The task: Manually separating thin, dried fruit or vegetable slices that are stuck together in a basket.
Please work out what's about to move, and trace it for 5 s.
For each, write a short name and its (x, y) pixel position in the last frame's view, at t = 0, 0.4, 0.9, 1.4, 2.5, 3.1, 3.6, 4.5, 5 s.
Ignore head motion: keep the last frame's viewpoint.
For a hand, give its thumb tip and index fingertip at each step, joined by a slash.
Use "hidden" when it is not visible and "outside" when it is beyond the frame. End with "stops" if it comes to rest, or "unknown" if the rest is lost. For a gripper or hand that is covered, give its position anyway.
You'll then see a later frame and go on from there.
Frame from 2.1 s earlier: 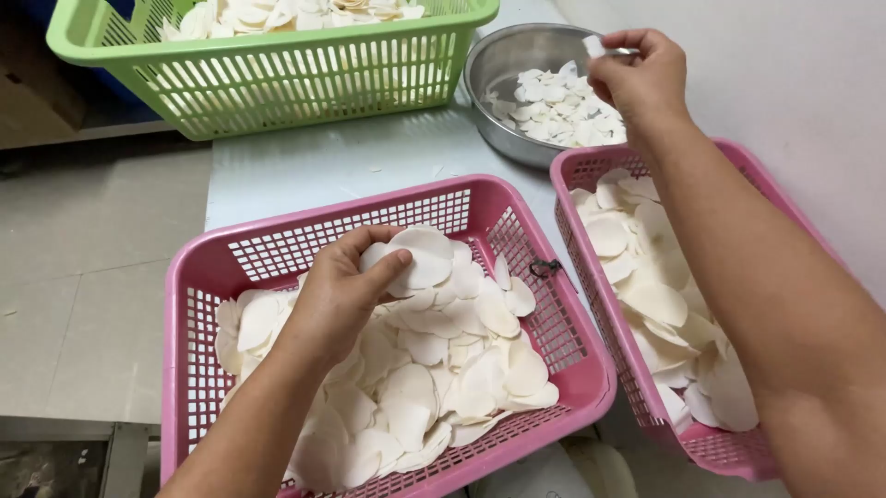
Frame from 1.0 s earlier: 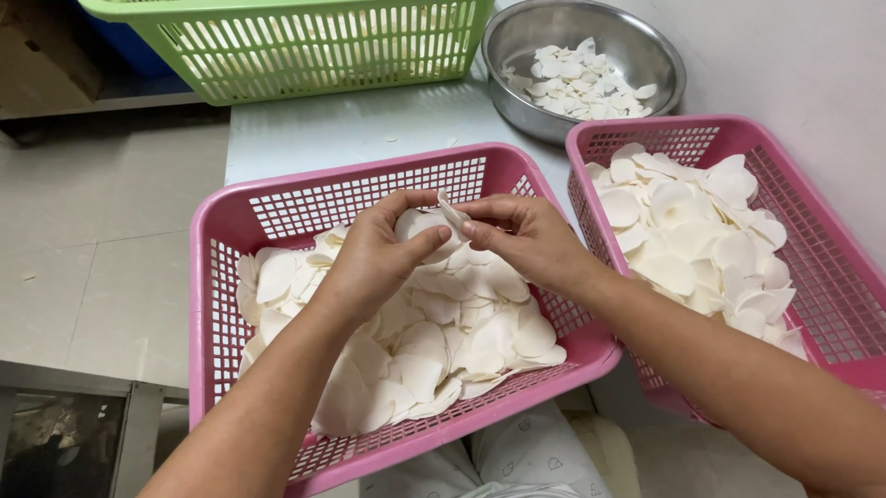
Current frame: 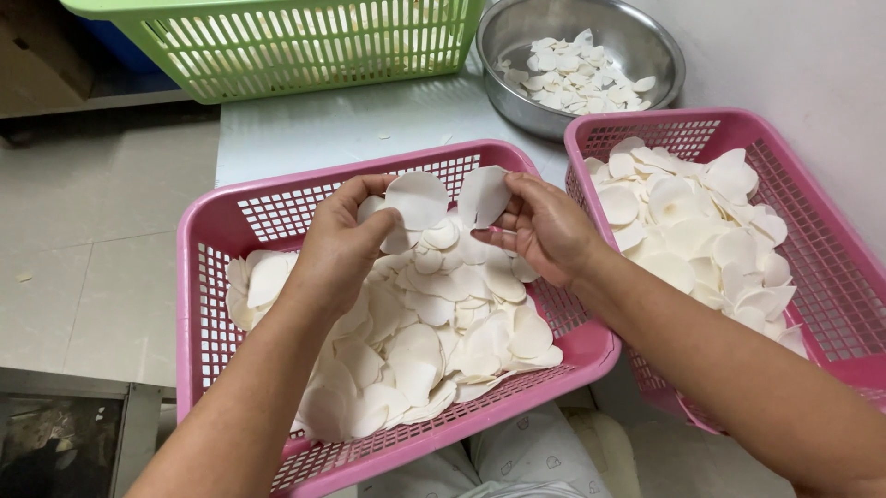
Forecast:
bunch of white dried slices: (413, 205) (464, 237) (475, 242) (745, 162) hidden hidden hidden hidden hidden
thin white dried slice: hidden hidden hidden hidden (462, 255) (450, 232) (449, 233) (443, 240) hidden
left hand: (395, 221)/(403, 186) (441, 237)/(467, 200) (432, 192)/(448, 164) (389, 180)/(412, 167) (432, 247)/(438, 235) (460, 252)/(437, 222) (413, 226)/(425, 209) (424, 232)/(445, 202) (422, 226)/(438, 205)
right hand: (512, 179)/(495, 185) (485, 187)/(439, 229) (492, 171)/(439, 219) (798, 94)/(720, 122) (480, 252)/(471, 247) (465, 235)/(454, 201) (465, 234)/(455, 204) (456, 242)/(449, 236) (595, 40)/(600, 29)

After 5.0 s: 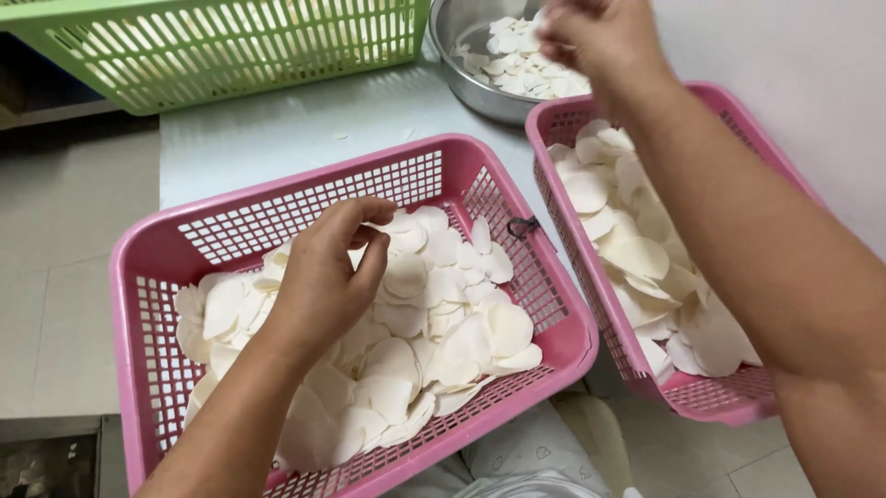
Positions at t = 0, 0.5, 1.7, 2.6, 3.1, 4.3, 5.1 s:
stack of white dried slices: hidden hidden hidden (387, 220) (386, 211) (380, 239) (332, 216)
left hand: (379, 240)/(394, 215) (359, 242)/(369, 219) (386, 273)/(390, 251) (400, 233)/(393, 206) (365, 220)/(368, 199) (355, 216)/(352, 210) (333, 216)/(334, 201)
right hand: (546, 22)/(551, 11) (417, 293)/(387, 270) (415, 308)/(400, 277) (389, 218)/(393, 204) (402, 196)/(395, 188) (396, 218)/(381, 193) (406, 255)/(397, 238)

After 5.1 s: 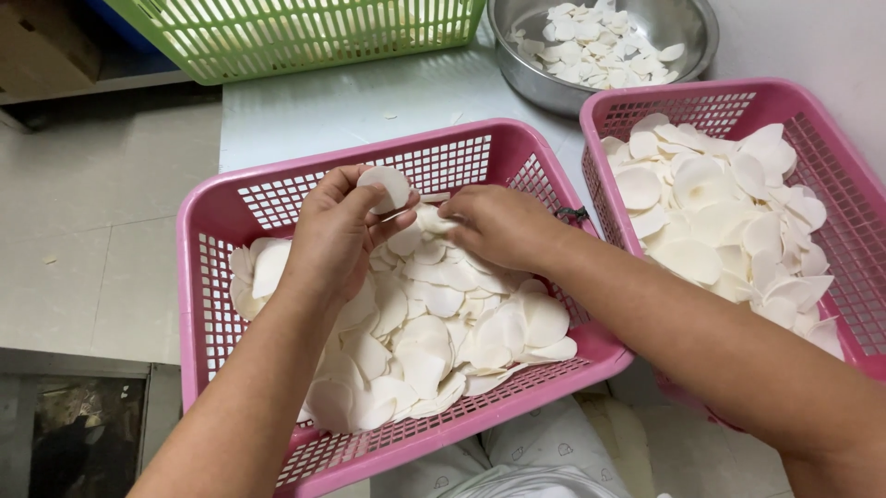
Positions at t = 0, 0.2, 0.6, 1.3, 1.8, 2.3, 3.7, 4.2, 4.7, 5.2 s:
stack of white dried slices: (383, 188) (382, 190) (393, 206) (405, 188) (394, 183) (395, 179) (416, 204) (428, 201) (424, 200) (418, 199)
left hand: (384, 188)/(386, 174) (387, 186)/(381, 178) (403, 201)/(399, 188) (401, 201)/(386, 150) (396, 194)/(378, 147) (393, 182)/(377, 141) (420, 219)/(405, 160) (414, 219)/(400, 160) (411, 212)/(391, 156) (419, 215)/(403, 151)
right hand: (450, 233)/(442, 217) (459, 194)/(449, 191) (451, 171)/(440, 155) (435, 208)/(429, 163) (480, 142)/(468, 122) (495, 113)/(478, 85) (462, 211)/(432, 199) (518, 109)/(504, 89) (461, 201)/(453, 175) (450, 204)/(440, 165)

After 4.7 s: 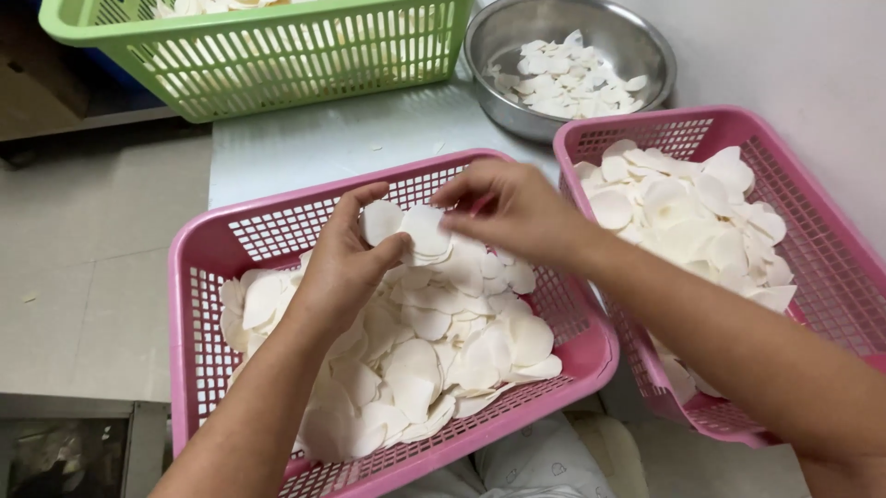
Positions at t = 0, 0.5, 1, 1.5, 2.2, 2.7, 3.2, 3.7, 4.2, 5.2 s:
stack of white dried slices: (408, 230) (403, 229) (402, 230) (400, 231) (412, 232) (429, 228) (471, 197) hidden hidden hidden
left hand: (396, 242)/(376, 189) (404, 245)/(387, 185) (400, 249)/(380, 189) (391, 255)/(378, 191) (400, 244)/(395, 199) (416, 238)/(415, 209) (409, 210)/(420, 189) (423, 311)/(431, 286) (407, 250)/(408, 247) (391, 233)/(383, 211)
right hand: (443, 230)/(435, 207) (433, 233)/(422, 197) (427, 249)/(414, 218) (438, 213)/(432, 201) (423, 235)/(423, 225) (424, 235)/(423, 223) (468, 217)/(460, 189) (698, 187)/(709, 140) (464, 271)/(454, 255) (443, 252)/(425, 222)

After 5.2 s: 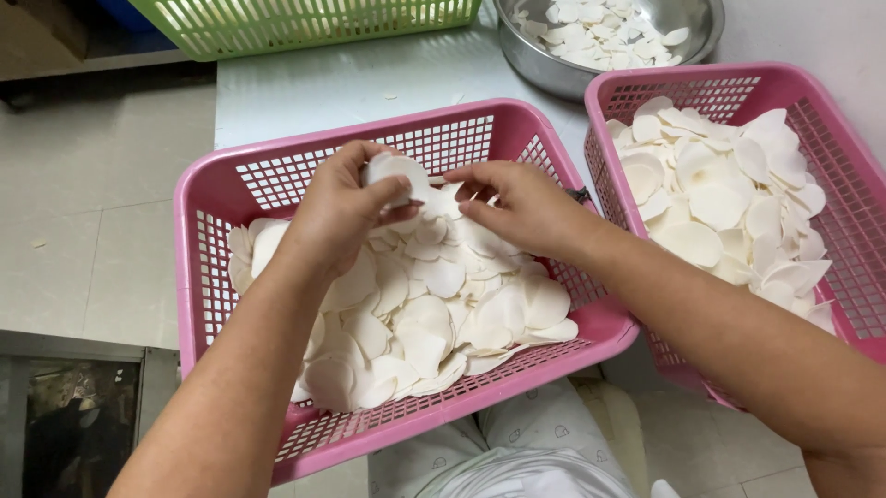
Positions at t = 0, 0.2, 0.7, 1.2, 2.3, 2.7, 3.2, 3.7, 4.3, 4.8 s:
stack of white dried slices: (397, 180) (380, 168) (432, 204) (392, 171) (383, 170) (433, 190) (449, 211) (407, 165) (420, 172) (425, 155)
left hand: (408, 183)/(400, 160) (385, 173)/(383, 150) (425, 182)/(435, 176) (396, 178)/(391, 149) (384, 178)/(384, 143) (398, 161)/(423, 159) (458, 222)/(456, 193) (416, 174)/(408, 159) (430, 185)/(419, 159) (418, 162)/(431, 131)
right hand: (462, 207)/(444, 174) (480, 263)/(468, 227) (460, 199)/(448, 176) (483, 243)/(460, 202) (459, 194)/(460, 181) (457, 198)/(450, 168) (467, 158)/(462, 162) (536, 41)/(548, 39) (485, 136)/(468, 103) (426, 164)/(421, 134)

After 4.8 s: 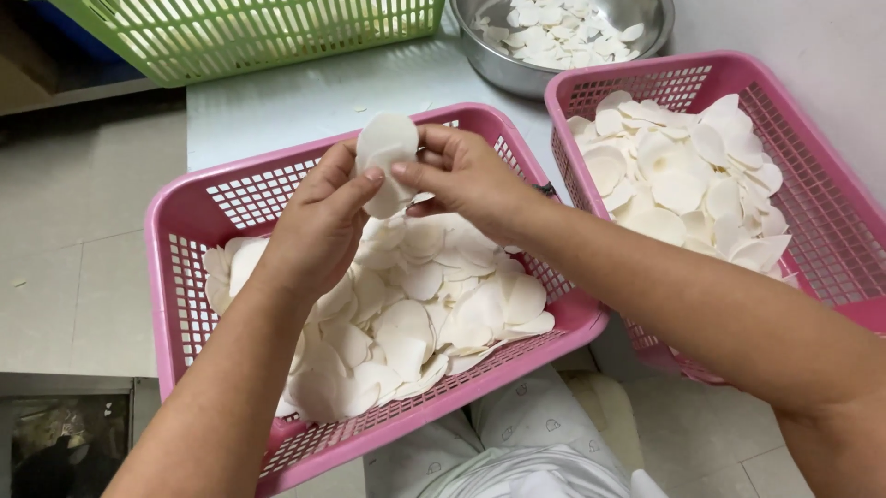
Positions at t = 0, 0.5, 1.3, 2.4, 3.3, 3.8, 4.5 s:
stack of white dried slices: (388, 163) (694, 124) hidden hidden hidden hidden hidden
stack of white dried slices: hidden hidden (422, 207) (375, 185) (399, 202) (424, 204) (381, 188)
left hand: (381, 171)/(391, 139) (451, 306)/(457, 247) (398, 210)/(420, 186) (363, 170)/(368, 157) (371, 156)/(431, 188) (423, 178)/(421, 183) (372, 146)/(380, 159)
right hand: (388, 172)/(383, 144) (703, 124)/(695, 109) (461, 277)/(449, 234) (466, 215)/(441, 190) (432, 217)/(405, 178) (434, 185)/(434, 156) (450, 262)/(422, 222)

